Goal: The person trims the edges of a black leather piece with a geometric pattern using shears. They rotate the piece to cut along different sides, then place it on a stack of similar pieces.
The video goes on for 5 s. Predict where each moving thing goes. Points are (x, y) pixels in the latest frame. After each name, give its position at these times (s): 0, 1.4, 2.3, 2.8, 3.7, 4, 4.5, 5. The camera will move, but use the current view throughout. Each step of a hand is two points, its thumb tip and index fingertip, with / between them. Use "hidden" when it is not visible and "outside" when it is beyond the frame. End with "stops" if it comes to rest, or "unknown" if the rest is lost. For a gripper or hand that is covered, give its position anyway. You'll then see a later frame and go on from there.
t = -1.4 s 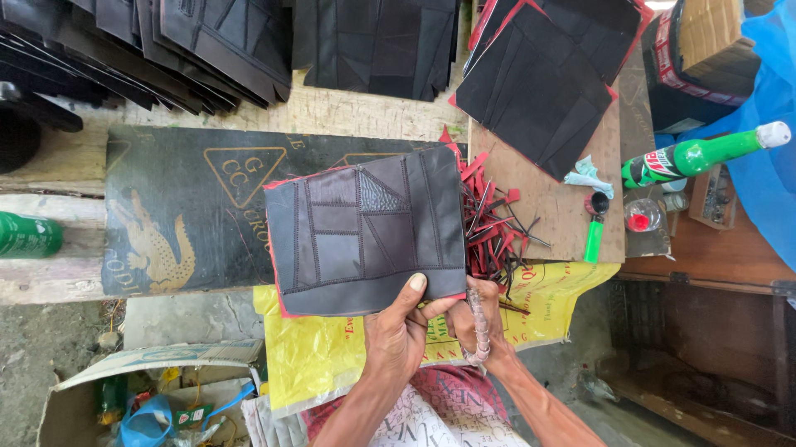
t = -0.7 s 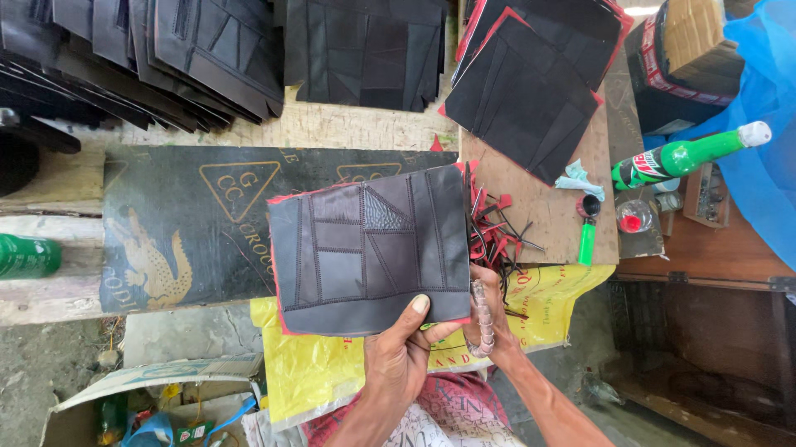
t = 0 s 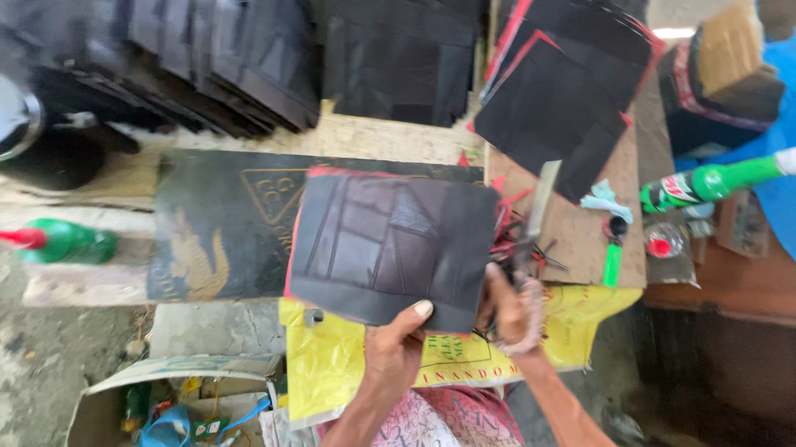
black patchwork leather piece with red backing: (393, 250) (363, 189) (365, 187) (364, 186) (329, 173) (330, 174) (336, 172) (340, 177)
metal shears with wrapped handle: (525, 255) (483, 212) (473, 207) (474, 204) (434, 284) stops
left hand: (424, 302)/(418, 275) (384, 243)/(378, 218) (395, 245)/(386, 220) (395, 244)/(389, 220) (384, 231)/(379, 214) (388, 231)/(383, 216) (390, 234)/(392, 228) (383, 236)/(387, 228)
right hand: (496, 273)/(489, 283) (447, 241)/(447, 247) (440, 252)/(443, 260) (437, 249)/(438, 250) (418, 316)/(414, 314) (417, 315)/(418, 318) (430, 319)/(430, 327) (431, 319)/(431, 331)

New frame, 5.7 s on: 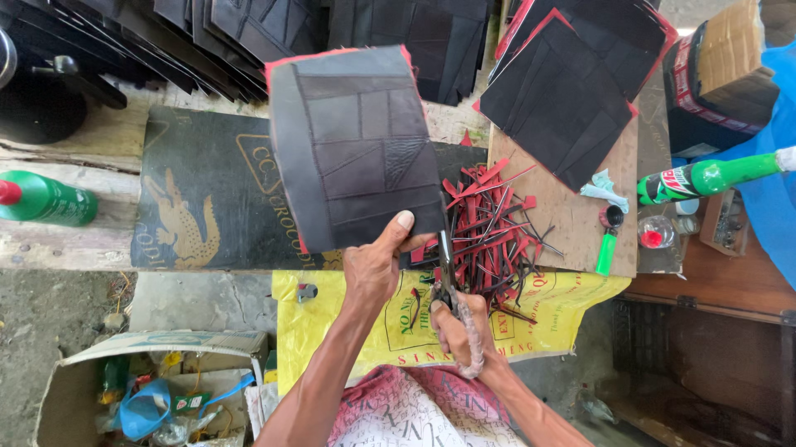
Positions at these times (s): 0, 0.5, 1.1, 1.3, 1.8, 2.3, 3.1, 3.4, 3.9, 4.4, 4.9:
black patchwork leather piece with red backing: (356, 149) (356, 149) (362, 153) (381, 173) (388, 175) (399, 202) (393, 198) (394, 200) (394, 207) (406, 228) (408, 236)
metal shears with wrapped handle: (449, 273) (449, 273) (452, 276) (463, 276) (464, 278) (470, 283) (481, 296) (479, 302) (482, 303) (488, 305) (488, 309)
left hand: (402, 220)/(410, 220) (403, 220)/(406, 216) (411, 227)/(425, 237) (424, 245)/(436, 256) (427, 250)/(430, 244) (291, 238)/(354, 226) (379, 259)/(379, 237) (378, 260)/(377, 235) (371, 248)/(366, 223) (378, 265)/(375, 239) (379, 270)/(377, 245)
right hand: (437, 304)/(438, 321) (436, 304)/(437, 319) (437, 305)/(437, 317) (446, 297)/(442, 308) (450, 299)/(450, 319) (459, 304)/(459, 321) (455, 302)/(450, 309) (453, 300)/(450, 314) (452, 305)/(447, 313) (470, 300)/(464, 286) (456, 307)/(457, 312)

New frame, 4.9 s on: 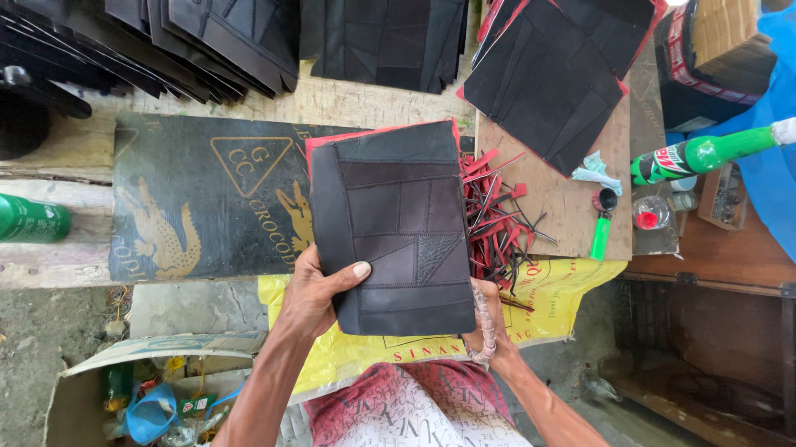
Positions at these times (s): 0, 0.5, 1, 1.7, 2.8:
black patchwork leather piece with red backing: (392, 230) (404, 251) (404, 260) (405, 260) (409, 280)
left hand: (364, 266)/(361, 240) (372, 273)/(368, 246) (374, 281)/(370, 249) (373, 279)/(371, 247) (377, 292)/(377, 262)
right hand: (446, 298)/(449, 303) (451, 298)/(457, 297) (457, 285)/(456, 287) (454, 289)/(454, 294) (458, 283)/(457, 286)

